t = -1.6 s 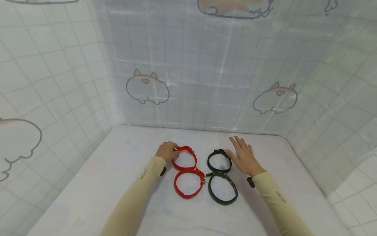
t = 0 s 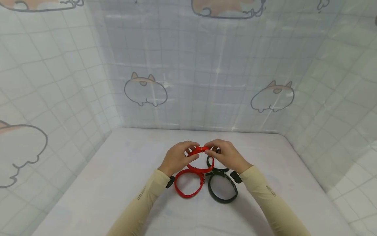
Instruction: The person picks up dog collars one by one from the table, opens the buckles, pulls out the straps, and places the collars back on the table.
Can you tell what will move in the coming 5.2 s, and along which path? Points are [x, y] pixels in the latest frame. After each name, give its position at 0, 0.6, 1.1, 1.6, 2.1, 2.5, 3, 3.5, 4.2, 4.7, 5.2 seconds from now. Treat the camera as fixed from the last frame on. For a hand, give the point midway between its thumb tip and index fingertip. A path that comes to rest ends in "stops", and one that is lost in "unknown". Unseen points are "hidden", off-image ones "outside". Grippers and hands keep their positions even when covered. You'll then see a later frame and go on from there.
left hand: [194, 152] [197, 157] [196, 155] [198, 157] [195, 154] [196, 154] [199, 155] [200, 154] [195, 151] [200, 158] [197, 153]
right hand: [199, 153] [198, 157] [200, 154] [200, 158] [201, 154] [201, 151] [203, 151] [202, 150] [202, 151] [200, 149] [205, 145]

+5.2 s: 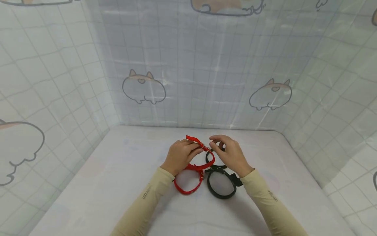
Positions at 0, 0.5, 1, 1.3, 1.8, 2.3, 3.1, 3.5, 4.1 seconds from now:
right hand: [205, 143] [202, 150] [203, 150] [204, 151] [204, 152] [203, 153] [204, 149] stops

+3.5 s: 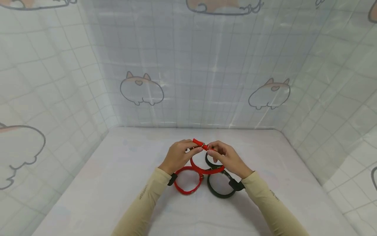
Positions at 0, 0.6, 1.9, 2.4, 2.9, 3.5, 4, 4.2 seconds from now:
red dog collar: [207, 159] [206, 161] [205, 164] [203, 162] [200, 161] [201, 141] stops
left hand: [197, 151] [197, 152] [197, 150] [195, 148] [184, 138] [175, 124] [174, 124] [172, 126]
right hand: [203, 152] [203, 152] [203, 152] [203, 152] [210, 144] [222, 126] [223, 124] [223, 129]

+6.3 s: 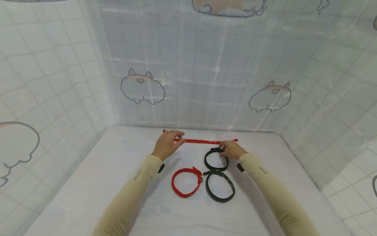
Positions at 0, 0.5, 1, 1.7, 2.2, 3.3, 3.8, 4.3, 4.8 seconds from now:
black dog collar: [216, 159] [216, 156] [212, 151] [203, 155] [201, 156] [202, 155] [200, 154] [202, 151] [203, 152]
left hand: [179, 138] [182, 139] [190, 140] [199, 145] [200, 150] [201, 149] [199, 148] [201, 146] [204, 146]
right hand: [216, 152] [215, 147] [209, 141] [203, 146] [202, 150] [205, 149] [206, 145] stops

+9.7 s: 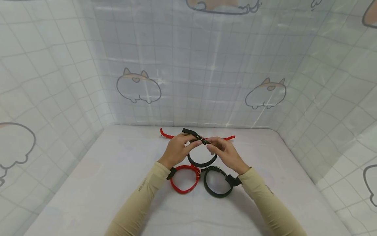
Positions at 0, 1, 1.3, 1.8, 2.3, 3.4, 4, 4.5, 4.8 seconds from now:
black dog collar: [202, 152] [203, 154] [203, 154] [202, 155] [203, 156] [203, 158] [201, 160] stops

